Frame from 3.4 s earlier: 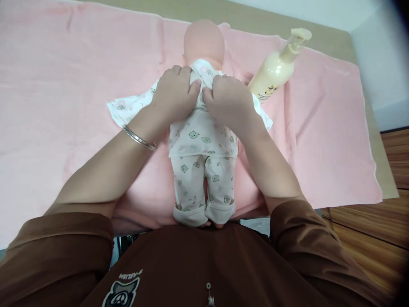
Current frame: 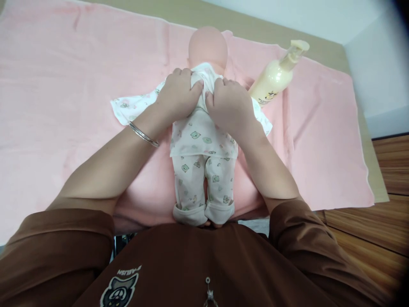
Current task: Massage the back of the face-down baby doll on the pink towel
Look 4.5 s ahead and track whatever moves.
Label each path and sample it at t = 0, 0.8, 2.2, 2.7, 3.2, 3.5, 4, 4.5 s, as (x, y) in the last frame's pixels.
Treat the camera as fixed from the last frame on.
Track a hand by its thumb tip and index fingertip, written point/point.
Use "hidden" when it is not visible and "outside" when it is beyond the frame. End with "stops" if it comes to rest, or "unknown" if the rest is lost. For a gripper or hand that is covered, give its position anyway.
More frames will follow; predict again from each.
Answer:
left hand: (197, 82)/(198, 86) (197, 83)/(197, 85) (197, 78)/(199, 84) (202, 86)/(202, 90) (196, 79)/(195, 87) (198, 80)/(197, 85) (195, 81)/(192, 86) (195, 80)/(192, 79)
right hand: (212, 91)/(216, 95) (211, 90)/(212, 94) (209, 89)/(212, 92) (211, 79)/(218, 91) (206, 88)/(211, 93) (208, 83)/(216, 90) (208, 83)/(216, 86) (208, 83)/(218, 84)

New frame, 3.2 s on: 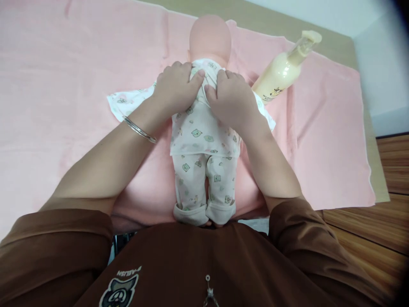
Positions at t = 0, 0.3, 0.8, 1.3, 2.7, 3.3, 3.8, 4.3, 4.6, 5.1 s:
left hand: (197, 73)/(196, 81) (200, 74)/(199, 80) (196, 75)/(193, 80) (196, 74)/(193, 73) (197, 83)/(204, 92) (193, 89)/(201, 92) (199, 88)/(204, 85) (196, 82)/(200, 78) (201, 79)/(196, 73) (201, 77)/(192, 82)
right hand: (209, 83)/(214, 88) (211, 77)/(218, 85) (210, 77)/(219, 81) (210, 77)/(220, 79) (211, 92)/(214, 76) (215, 82)/(217, 70) (221, 74)/(215, 86) (214, 88)/(207, 88) (217, 76)/(221, 88) (217, 74)/(222, 82)

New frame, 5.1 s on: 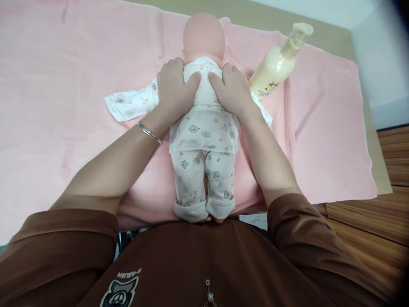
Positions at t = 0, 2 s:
left hand: (196, 75)/(188, 80) (189, 64)/(181, 85)
right hand: (212, 71)/(218, 79) (202, 104)/(200, 79)

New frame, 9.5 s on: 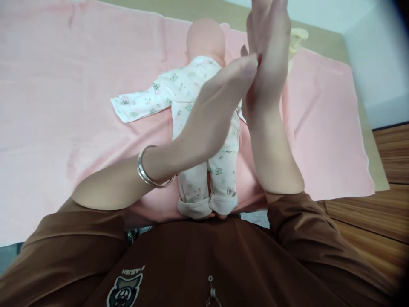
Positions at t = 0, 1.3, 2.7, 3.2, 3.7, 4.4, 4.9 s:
baby doll in white patterned pajamas: (198, 113) (203, 117) (204, 117) stops
left hand: (253, 66)/(282, 74) (201, 84)/(197, 71) (197, 79)/(200, 68) (189, 76)/(195, 73) (197, 77)/(199, 68) (194, 72)/(195, 76) (201, 89)/(208, 69)
right hand: outside (206, 90)/(200, 70) (205, 88)/(199, 65) (205, 87)/(206, 67) (206, 87)/(217, 69) (208, 73)/(213, 75) (214, 78)/(218, 63)

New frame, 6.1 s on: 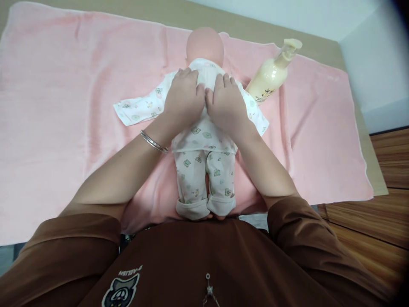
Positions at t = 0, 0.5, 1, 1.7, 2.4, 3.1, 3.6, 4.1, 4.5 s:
left hand: (196, 87)/(203, 88) (203, 96)/(206, 80) (195, 85)/(200, 79) (197, 84)/(196, 78) (193, 79)/(193, 81) (203, 94)/(202, 81) (197, 84)/(196, 82) (189, 78)/(196, 86) (195, 95)/(203, 88)
right hand: (209, 90)/(216, 77) (212, 83)/(219, 68) (209, 92)/(209, 81) (208, 82)/(216, 81) (214, 80)/(216, 76) (215, 84)/(218, 71) (211, 82)/(212, 84) (203, 97)/(202, 84) (218, 82)/(216, 71)

